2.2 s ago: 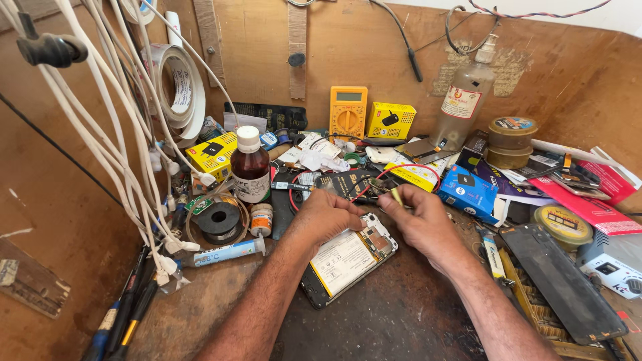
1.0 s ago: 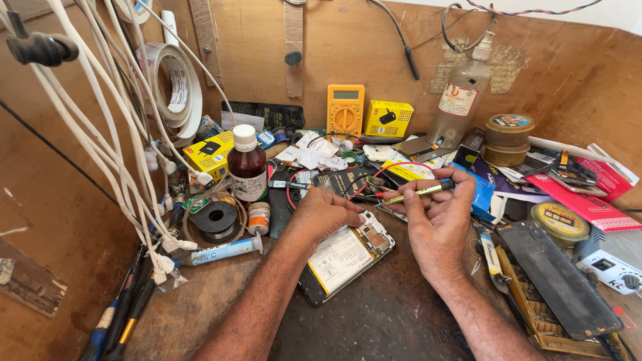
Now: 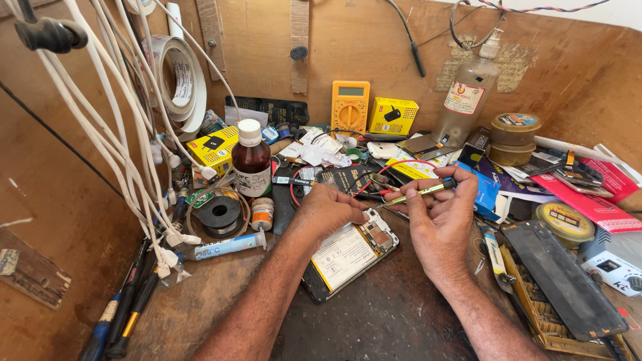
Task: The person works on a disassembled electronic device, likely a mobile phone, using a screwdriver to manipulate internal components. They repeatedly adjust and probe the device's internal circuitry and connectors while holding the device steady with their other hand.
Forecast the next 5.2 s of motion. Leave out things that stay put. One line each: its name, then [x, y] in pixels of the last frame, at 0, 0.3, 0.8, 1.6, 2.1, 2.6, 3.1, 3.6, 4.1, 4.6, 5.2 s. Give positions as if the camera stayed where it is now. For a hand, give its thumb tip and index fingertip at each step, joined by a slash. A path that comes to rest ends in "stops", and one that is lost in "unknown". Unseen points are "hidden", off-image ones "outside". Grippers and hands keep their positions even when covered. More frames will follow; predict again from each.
gold precision screwdriver with black cap: [415, 195] [415, 193] [415, 195] [423, 193] [425, 193] [423, 194] [428, 194] stops
left hand: [365, 222]/[363, 211] [365, 222]/[362, 212] [365, 223]/[362, 212] [366, 222]/[362, 213] [363, 218]/[361, 213] [384, 214]/[376, 207] [382, 199]/[374, 206] [369, 168]/[370, 178] [387, 194]/[385, 202] [379, 194]/[381, 207] [381, 199]/[381, 210]
right hand: [412, 190]/[435, 172] [410, 190]/[435, 172] [412, 190]/[436, 173] [418, 188]/[443, 172] [422, 187]/[446, 171] [421, 187]/[445, 172] [427, 187]/[450, 172] [426, 186]/[448, 171] [432, 184]/[460, 169] stops

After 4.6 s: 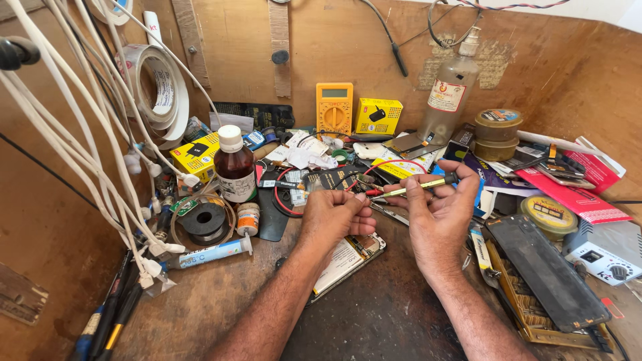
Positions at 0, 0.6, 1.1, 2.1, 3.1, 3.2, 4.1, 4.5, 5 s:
gold precision screwdriver with black cap: [413, 188] [412, 189] [412, 190] [403, 192] [400, 191] [398, 191] [390, 195] stops
left hand: [362, 194]/[365, 207] [364, 199]/[366, 210] [374, 206]/[370, 216] [377, 258]/[345, 213] stops
right hand: [413, 181]/[439, 164] [411, 182]/[437, 164] [410, 183]/[435, 167] [398, 187]/[419, 165] [393, 188]/[416, 163] [390, 189]/[411, 164] [382, 192]/[402, 164] stops

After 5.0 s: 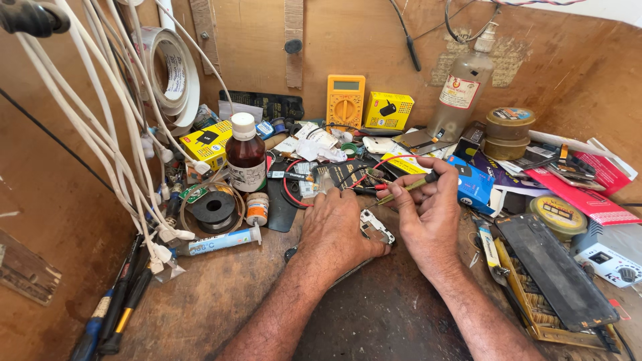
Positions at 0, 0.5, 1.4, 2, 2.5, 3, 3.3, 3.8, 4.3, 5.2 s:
left hand: [384, 253]/[353, 206] [364, 210]/[358, 207] [353, 210]/[357, 193] [361, 216]/[362, 194] [364, 225]/[357, 190] [358, 220]/[353, 188] [357, 220]/[354, 188] [356, 220]/[356, 191] [357, 215]/[355, 189] [358, 214]/[355, 193]

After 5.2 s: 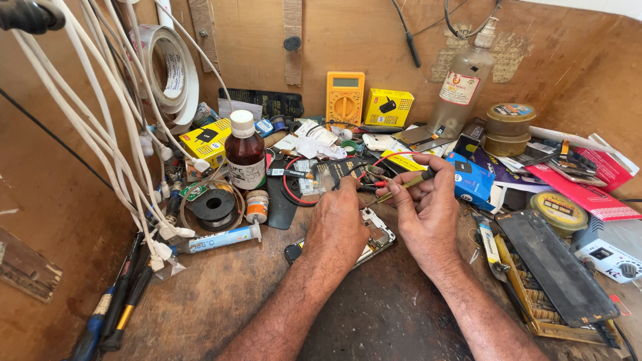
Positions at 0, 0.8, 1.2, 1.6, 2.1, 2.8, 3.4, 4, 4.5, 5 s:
gold precision screwdriver with black cap: [401, 188] [400, 189] [399, 188] [399, 189] [389, 184] [385, 176] [386, 173] stops
left hand: [357, 212]/[355, 191] [382, 235]/[356, 189] [380, 234]/[356, 188] [380, 236]/[357, 190] [384, 237]/[359, 195] stops
right hand: [395, 185]/[415, 156] [394, 186]/[413, 158] [393, 186]/[412, 157] [391, 187]/[410, 158] [379, 185]/[400, 160] [374, 182]/[389, 162] [374, 183]/[387, 160] [378, 183]/[387, 160] [370, 179]/[386, 156] [368, 178]/[386, 154]

